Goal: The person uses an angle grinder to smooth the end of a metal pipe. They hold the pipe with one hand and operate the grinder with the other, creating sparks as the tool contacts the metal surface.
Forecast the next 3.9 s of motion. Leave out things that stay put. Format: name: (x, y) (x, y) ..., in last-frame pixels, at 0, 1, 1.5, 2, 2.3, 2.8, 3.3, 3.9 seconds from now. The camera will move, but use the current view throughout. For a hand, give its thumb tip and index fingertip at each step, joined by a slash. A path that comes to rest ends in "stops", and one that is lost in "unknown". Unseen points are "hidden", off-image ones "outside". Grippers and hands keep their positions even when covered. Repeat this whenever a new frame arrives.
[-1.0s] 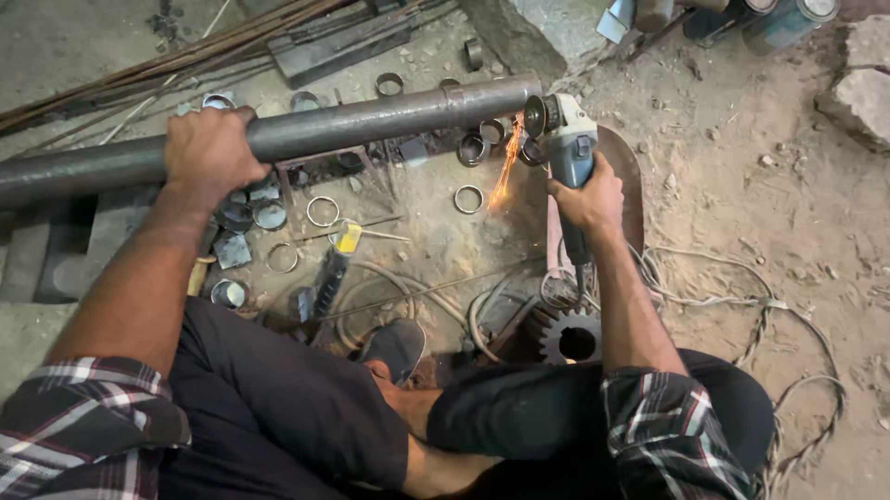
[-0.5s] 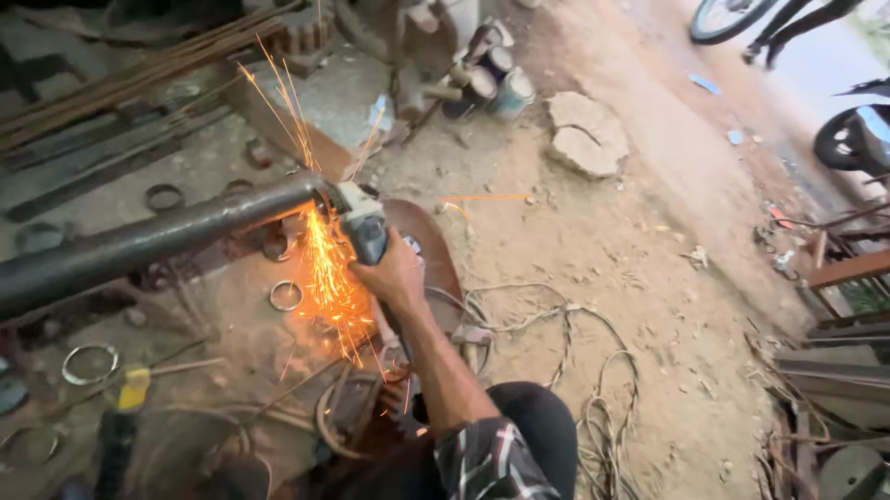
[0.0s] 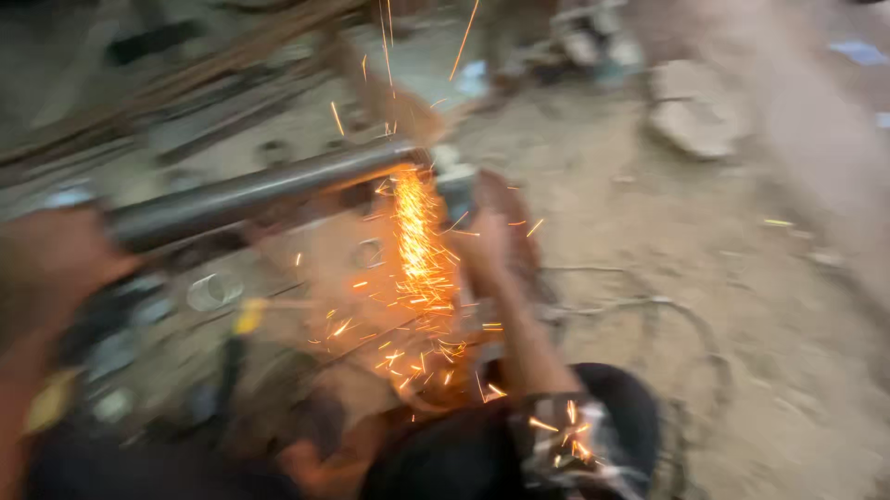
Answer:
long grey metal pipe: (209, 207) (117, 231) stops
left hand: (131, 261)/(90, 222) (129, 258)/(105, 213) (144, 264)/(107, 209) (140, 266)/(112, 210) (137, 266)/(112, 210) (132, 262)/(107, 213) stops
right hand: (448, 228)/(471, 193) (437, 228)/(463, 202) (439, 227)/(467, 201) (438, 229)/(470, 197) (437, 226)/(474, 189) (434, 220)/(473, 181) (434, 221)/(469, 182) (433, 221)/(478, 176)

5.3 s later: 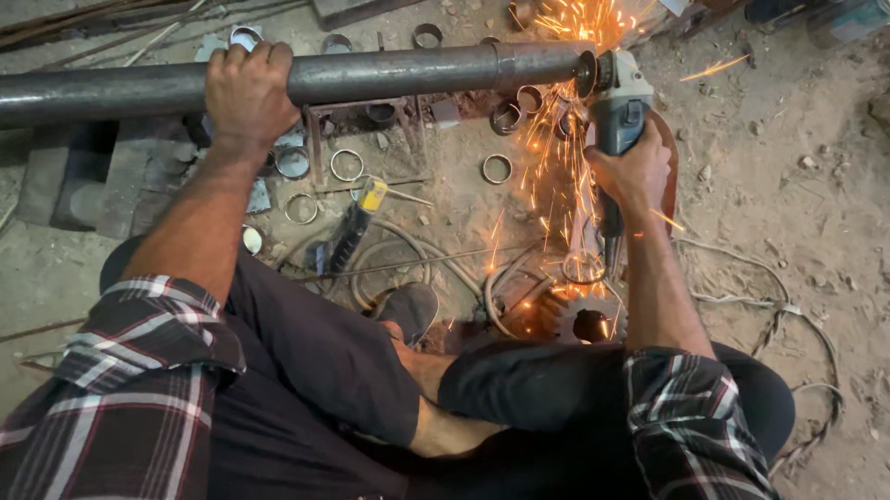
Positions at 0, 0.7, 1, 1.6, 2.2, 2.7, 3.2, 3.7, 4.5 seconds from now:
angle grinder: (617, 126) (620, 139) (633, 140) (624, 126) (623, 127) (621, 127) (621, 130) (625, 157) (515, 214)
long grey metal pipe: (298, 81) (313, 80) (350, 77) (351, 72) (371, 74) (352, 74) (346, 72) (331, 79) (268, 93)
left hand: (281, 77)/(281, 56) (306, 122)/(286, 69) (323, 112)/(311, 91) (315, 103)/(303, 79) (326, 105)/(333, 104) (318, 104)/(303, 75) (324, 104)/(307, 77) (314, 114)/(302, 40) (543, 295)/(535, 229)
right hand: (587, 153)/(654, 115) (592, 166)/(640, 138) (609, 162)/(642, 142) (599, 148)/(632, 130) (595, 150)/(640, 132) (593, 151)/(641, 130) (592, 154)/(637, 135) (601, 181)/(646, 156) (534, 214)/(537, 198)

